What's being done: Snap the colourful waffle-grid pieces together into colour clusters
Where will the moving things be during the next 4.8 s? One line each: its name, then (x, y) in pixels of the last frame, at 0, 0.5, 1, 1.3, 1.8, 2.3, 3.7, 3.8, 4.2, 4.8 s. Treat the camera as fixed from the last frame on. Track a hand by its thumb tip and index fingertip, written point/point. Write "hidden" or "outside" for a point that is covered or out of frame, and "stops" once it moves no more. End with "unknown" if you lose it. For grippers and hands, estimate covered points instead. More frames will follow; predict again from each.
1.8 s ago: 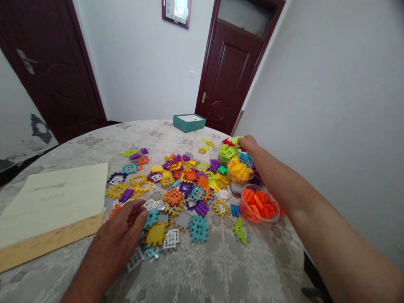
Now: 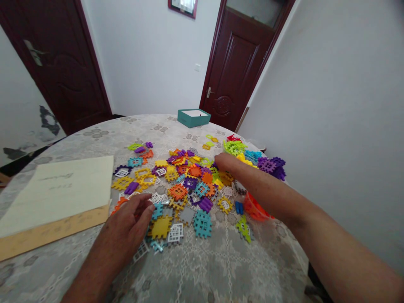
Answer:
teal waffle grid square: (202, 224) (202, 224) (202, 224) (202, 224) (202, 224) (202, 224) (202, 224) (202, 224) (193, 225) (190, 226)
lime green triangle piece: (243, 227) (243, 227) (243, 227) (243, 227) (243, 227) (243, 227) (236, 230) (235, 228) (232, 232) (226, 239)
white window lattice piece: (176, 232) (176, 232) (176, 232) (176, 232) (176, 232) (176, 232) (176, 232) (174, 234) (168, 233) (176, 230)
left hand: (155, 206)/(151, 199) (155, 207)/(152, 198) (154, 206)/(152, 198) (154, 205)/(152, 198) (153, 205)/(151, 198) (153, 205)/(151, 198) (172, 225)/(166, 198) (171, 227)/(167, 199) (171, 241)/(165, 204) (185, 238)/(177, 209)
right hand: (219, 167)/(216, 164) (218, 162)/(219, 156) (239, 144)/(236, 143) (239, 148)/(237, 146) (239, 147)/(235, 145) (240, 145)/(234, 143) (230, 245)/(232, 220) (228, 247)/(230, 221) (196, 240)/(202, 211) (196, 233)/(192, 216)

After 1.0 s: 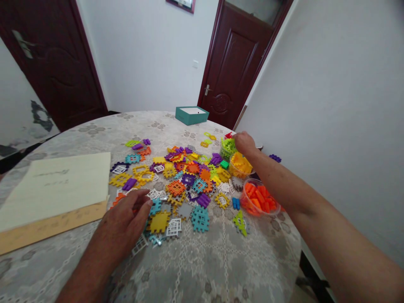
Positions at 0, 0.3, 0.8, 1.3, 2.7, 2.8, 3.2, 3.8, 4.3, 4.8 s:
teal waffle grid square: (200, 219) (200, 219) (200, 219) (200, 219) (200, 219) (200, 219) (190, 220) (188, 221) (193, 219) (199, 222)
lime green triangle piece: (240, 222) (240, 222) (240, 222) (240, 222) (232, 224) (232, 223) (228, 226) (222, 232) (217, 238) (217, 238)
white window lattice piece: (174, 226) (174, 226) (174, 226) (174, 226) (174, 226) (172, 229) (166, 228) (174, 225) (177, 226) hidden
left hand: (152, 202)/(150, 194) (152, 200)/(149, 194) (151, 201)/(149, 195) (151, 201)/(149, 194) (170, 220)/(164, 195) (169, 222)/(164, 195) (169, 235)/(163, 200) (183, 232)/(175, 205) (187, 232)/(180, 210) (185, 241)/(184, 219)
right hand: (237, 141)/(234, 141) (237, 146)/(234, 144) (236, 145)/(232, 143) (237, 143)/(231, 141) (226, 239)/(228, 215) (224, 241)/(227, 216) (193, 234)/(199, 206) (194, 228)/(190, 212) (204, 205)/(199, 194) (192, 197)/(191, 189)

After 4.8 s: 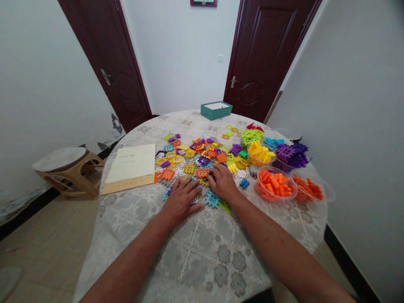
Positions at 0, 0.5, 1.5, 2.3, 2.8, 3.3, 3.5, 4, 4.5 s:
orange waffle grid square: (202, 173) (202, 173) (208, 171) (220, 165) (222, 165) (221, 165) (220, 164) (219, 165) (219, 168)
purple waffle square: hidden hidden (175, 195) (178, 185) (174, 172) (168, 167) (166, 168) (164, 173) (164, 173)
left hand: (202, 206)/(202, 192) (199, 195)/(195, 184) (176, 200)/(176, 187) (176, 191)/(175, 183) (176, 175)/(174, 172) (172, 169)/(167, 163) (165, 175)/(163, 169) (176, 209)/(175, 195) (181, 189)/(182, 181)
right hand: (210, 177)/(209, 172) (211, 178)/(213, 178) (210, 179)/(208, 172) (228, 164)/(226, 160) (229, 163)/(225, 161) (227, 165)/(226, 160) (226, 167)/(225, 160) (224, 170)/(222, 162) (221, 174)/(217, 162)

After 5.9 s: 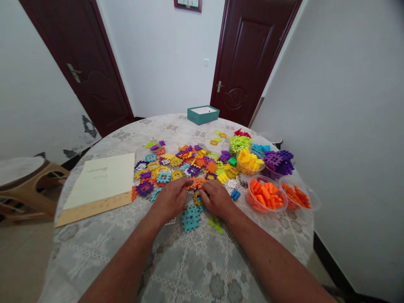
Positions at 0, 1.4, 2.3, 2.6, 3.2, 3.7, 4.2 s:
orange waffle grid square: (197, 183) hidden (190, 188) stops
solid orange toothed square: (200, 162) (185, 181) (146, 178) (147, 179) (179, 193) (175, 191) (173, 186)
left hand: (187, 191)/(194, 185) (178, 186)/(180, 180) (146, 173)/(147, 175) (150, 177)/(149, 174) (177, 193)/(180, 182) (181, 192)/(182, 183) (176, 187)/(177, 182)
right hand: (201, 191)/(202, 195) (193, 180)/(190, 181) (192, 165)/(193, 165) (193, 163)/(192, 158) (192, 200)/(185, 190) (188, 205)/(181, 187) (188, 204)/(178, 188)

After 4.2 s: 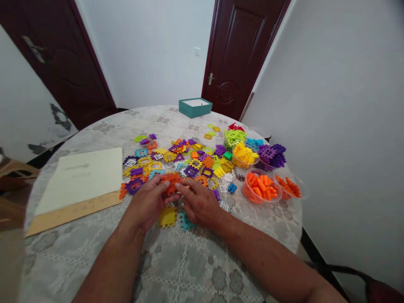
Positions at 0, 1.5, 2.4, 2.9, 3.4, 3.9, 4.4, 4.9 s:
solid orange toothed square: (170, 183) (153, 179) (237, 118) (241, 123) hidden hidden hidden hidden
solid orange toothed square: (208, 162) (208, 162) (208, 162) (208, 162) (208, 162) (208, 162) (205, 163) (198, 185)
left hand: (173, 184)/(173, 178) (156, 180)/(156, 171) (161, 177)/(161, 175) unknown
right hand: (185, 200)/(175, 184) (186, 203)/(177, 195) (242, 120)/(241, 118) (242, 125)/(244, 125) (247, 119)/(247, 120) (222, 158)/(216, 157) (209, 166)/(206, 159) (200, 192)/(197, 191)

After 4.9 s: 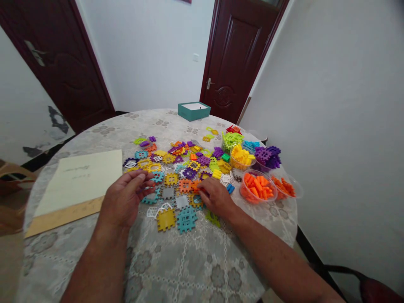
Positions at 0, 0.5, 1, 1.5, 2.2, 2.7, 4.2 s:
solid orange toothed square: (197, 186) (207, 181) (211, 189) (215, 184) stops
teal waffle grid square: (187, 219) (187, 219) (187, 219) (185, 220) (188, 218) (186, 211) (159, 189)
left hand: (149, 176)/(147, 174) (146, 175)/(144, 174) (137, 176)/(135, 174) (153, 175)/(150, 172) (159, 173)/(156, 171) (140, 177)/(141, 175) (165, 189)/(165, 179)
right hand: (200, 192)/(197, 191) (212, 180)/(209, 174) (206, 190)/(202, 185) (189, 228)/(190, 216) (194, 225)/(194, 214) (193, 208)/(194, 209) (190, 222)/(192, 217)

